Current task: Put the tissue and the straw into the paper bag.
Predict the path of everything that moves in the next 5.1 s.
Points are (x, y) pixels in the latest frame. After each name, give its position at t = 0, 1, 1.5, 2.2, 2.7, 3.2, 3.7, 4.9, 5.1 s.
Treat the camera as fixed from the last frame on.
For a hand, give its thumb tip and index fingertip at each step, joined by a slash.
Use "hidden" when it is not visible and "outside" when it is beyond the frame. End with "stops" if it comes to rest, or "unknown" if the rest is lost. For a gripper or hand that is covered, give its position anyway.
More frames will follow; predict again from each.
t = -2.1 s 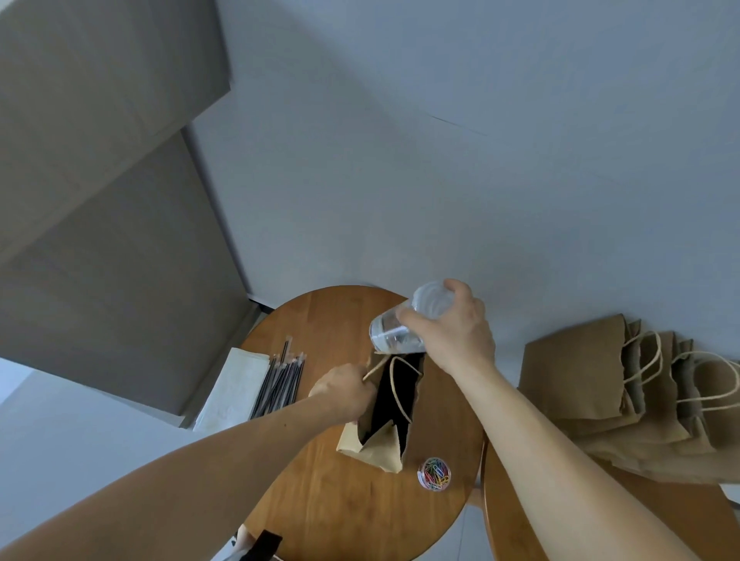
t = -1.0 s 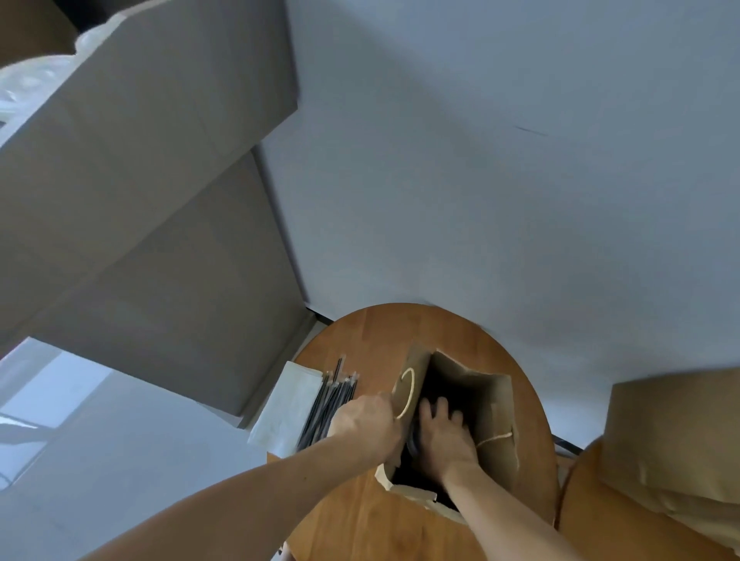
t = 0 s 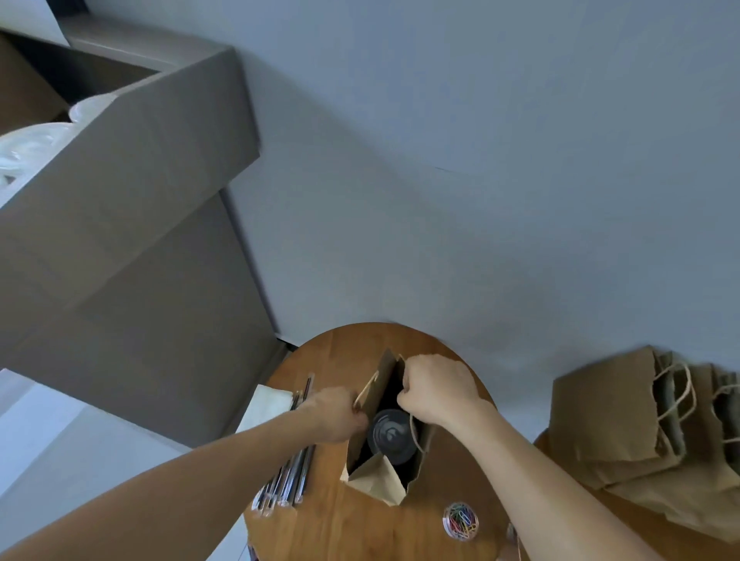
white tissue: (266, 408) (252, 419) (256, 423) (260, 417) (263, 403) (266, 406) (280, 348) (462, 298) (430, 318)
wrapped black straw: hidden hidden hidden hidden hidden (315, 439) (285, 360) (459, 303) (431, 322)
left hand: (366, 418)/(356, 416) (243, 384)/(248, 374) (246, 393)/(252, 386) (251, 395)/(246, 386) (261, 392)/(262, 396) (263, 393)/(264, 399) (274, 354)/(273, 365) (372, 429)/(375, 388) (383, 425)/(365, 420)
right hand: (411, 388)/(416, 395) (280, 412)/(287, 427) (280, 420)/(286, 435) (269, 417)/(274, 418) (312, 432)/(325, 429) (312, 441)/(321, 437) (279, 371)/(278, 371) (450, 308)/(455, 310) (425, 323)/(431, 321)

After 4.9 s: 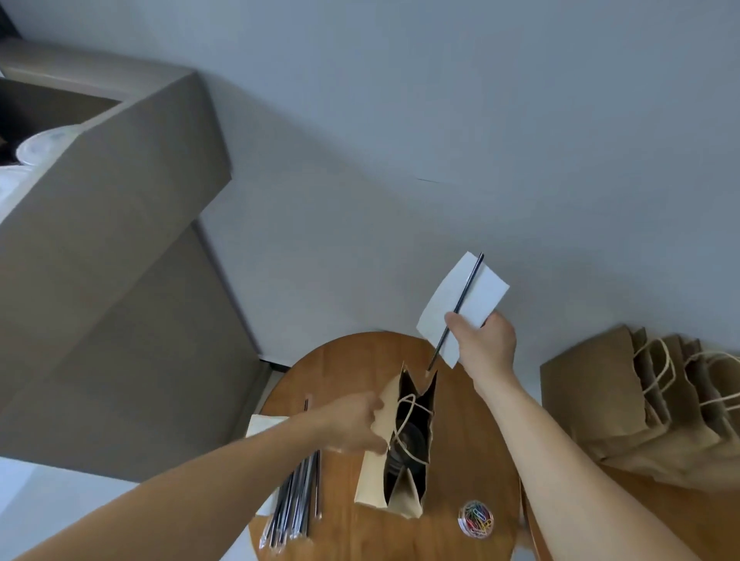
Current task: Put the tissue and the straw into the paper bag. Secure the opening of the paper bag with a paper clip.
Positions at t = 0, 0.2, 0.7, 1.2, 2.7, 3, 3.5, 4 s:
brown paper bag: (397, 449) (398, 450) (404, 449) (409, 445) (399, 433) (403, 446) (412, 431) (418, 429)
white tissue: (462, 307) (431, 328) (401, 392) (396, 452) hidden hidden hidden hidden
wrapped black straw: (457, 310) (430, 331) (405, 392) (390, 449) hidden hidden hidden hidden
left hand: (387, 447)/(381, 403) (395, 441)/(375, 438) (361, 422)/(358, 438) (360, 432)/(356, 453) (409, 453)/(400, 469) (394, 430)/(389, 451) (398, 407)/(400, 407) (391, 402)/(390, 406)
right hand: (449, 316)/(454, 317) (425, 333)/(429, 329) (400, 397)/(407, 390) (392, 439)/(392, 440) (422, 406)/(408, 419) (439, 417)/(427, 382) (447, 400)/(445, 391) (488, 506)/(487, 512)

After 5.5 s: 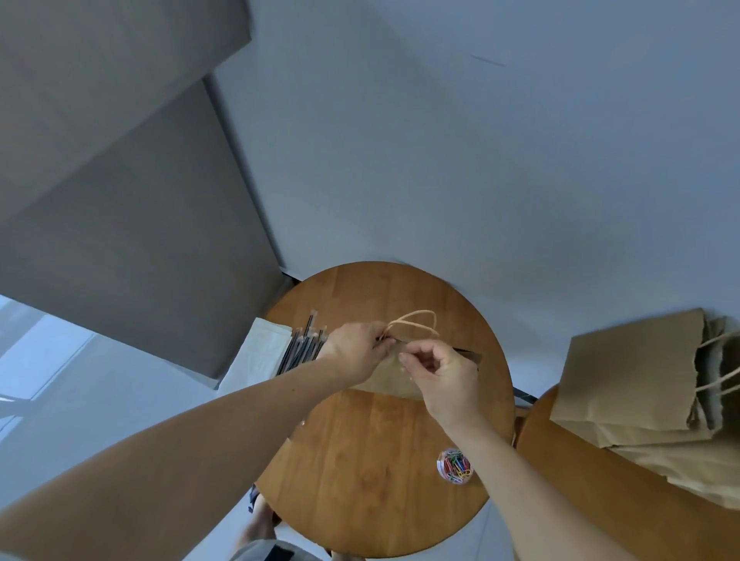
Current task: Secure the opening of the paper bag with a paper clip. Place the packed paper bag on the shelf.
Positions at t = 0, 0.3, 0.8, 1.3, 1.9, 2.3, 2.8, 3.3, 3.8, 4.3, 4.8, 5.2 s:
brown paper bag: (405, 372) (405, 370) (406, 368) (406, 369) (408, 372) (395, 367) (403, 368) (377, 340) outside hidden hidden outside
white paper clip: (401, 346) (402, 341) (403, 333) (404, 337) (403, 345) (404, 344) (403, 346) (369, 286) outside hidden hidden outside
left hand: (390, 336)/(389, 341) (393, 335)/(391, 343) (394, 338)/(392, 346) (395, 334)/(388, 345) (392, 338)/(383, 353) (370, 347)/(382, 320) (340, 351)/(337, 356) (296, 307)/(304, 314) outside unknown
right hand: (403, 357)/(403, 351) (409, 350)/(405, 341) (410, 328)/(407, 323) (406, 331)/(404, 330) (403, 339)/(408, 339) (430, 350)/(434, 345) (459, 365)/(457, 360) (450, 300)/(446, 304) (234, 132)/(247, 146) unknown

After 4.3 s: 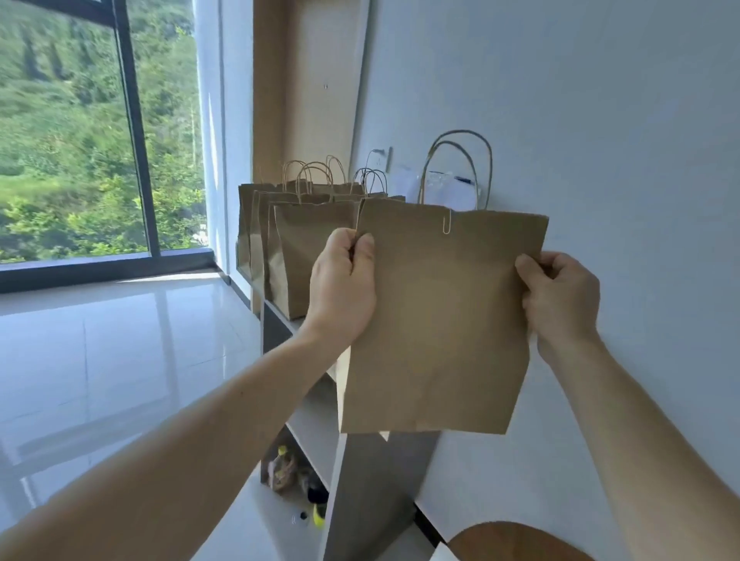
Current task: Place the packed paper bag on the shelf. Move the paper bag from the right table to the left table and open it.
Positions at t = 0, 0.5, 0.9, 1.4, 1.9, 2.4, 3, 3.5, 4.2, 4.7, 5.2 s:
brown paper bag: (439, 318) (382, 245) (386, 273) (400, 286) (406, 288) (406, 285) (405, 281) (395, 255) stops
white paper clip: (446, 223) (384, 159) (382, 196) (390, 209) (396, 213) (396, 210) (389, 208) (398, 211) hidden hidden hidden
left hand: (363, 235)/(364, 261) (328, 171)/(328, 185) (351, 212)/(345, 224) (369, 230)/(360, 238) (378, 237)/(364, 239) (380, 233)/(365, 236) (382, 233)/(375, 210) (474, 265)/(470, 249) outside outside outside
right hand: (520, 255)/(519, 258) (435, 184)/(432, 186) (422, 215)/(417, 217) (424, 221)/(418, 222) (424, 225)/(429, 223) (409, 252)/(402, 270) (413, 242)/(416, 258) (504, 280)/(531, 276) outside outside outside

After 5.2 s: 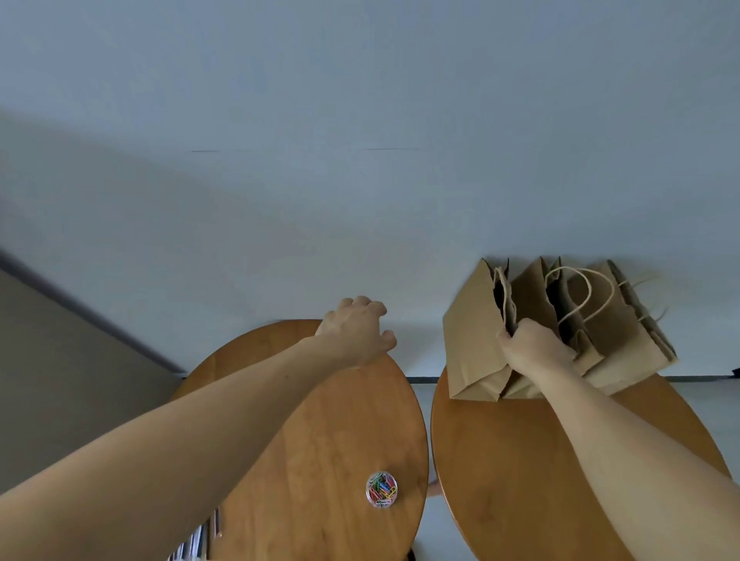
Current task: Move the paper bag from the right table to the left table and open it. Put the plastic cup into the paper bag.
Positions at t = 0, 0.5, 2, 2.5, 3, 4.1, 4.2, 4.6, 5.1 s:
brown paper bag: (480, 333) (363, 353) (222, 454) (221, 479) stops
left hand: (389, 327)/(383, 304) (329, 350)/(327, 326) (176, 459)/(172, 484) (233, 501)/(226, 453) (144, 380)/(141, 344) outside outside outside outside
right hand: (505, 327)/(516, 340) (406, 341)/(413, 351) (310, 447)/(313, 447) (266, 493)/(312, 450) (245, 363)/(262, 326) outside outside outside outside

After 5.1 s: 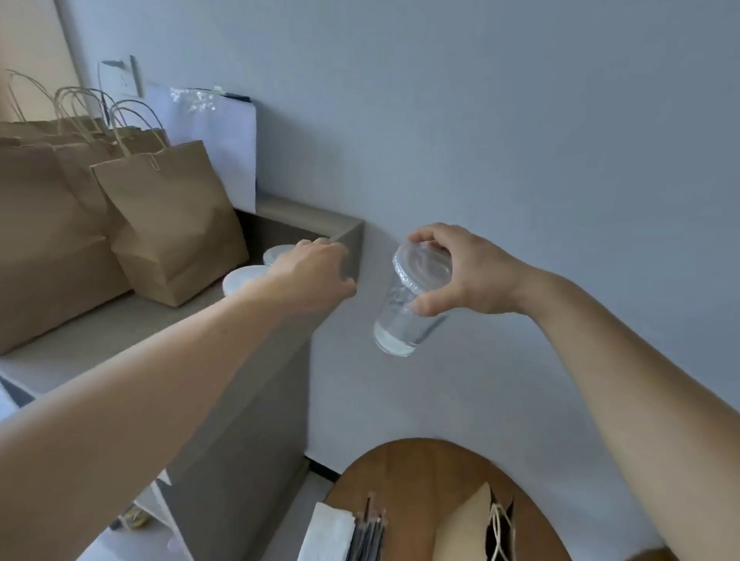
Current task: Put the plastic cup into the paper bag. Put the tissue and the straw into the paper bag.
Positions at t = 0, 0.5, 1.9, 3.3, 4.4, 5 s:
brown paper bag: (476, 529) (476, 529) outside outside stops
clear lidded plastic cup: (412, 297) (533, 440) outside outside hidden hidden
white tissue: (327, 533) (327, 533) (327, 533) (327, 533) (330, 552) (333, 549)
left hand: (350, 277)/(345, 254) (483, 436)/(470, 404) (464, 560)/outside outside (310, 539)/(316, 535) (325, 529)/(307, 521)
right hand: (410, 307)/(408, 236) (533, 453)/(529, 388) outside/(497, 525) (498, 501)/(518, 518) (330, 559)/outside (331, 551)/(342, 554)

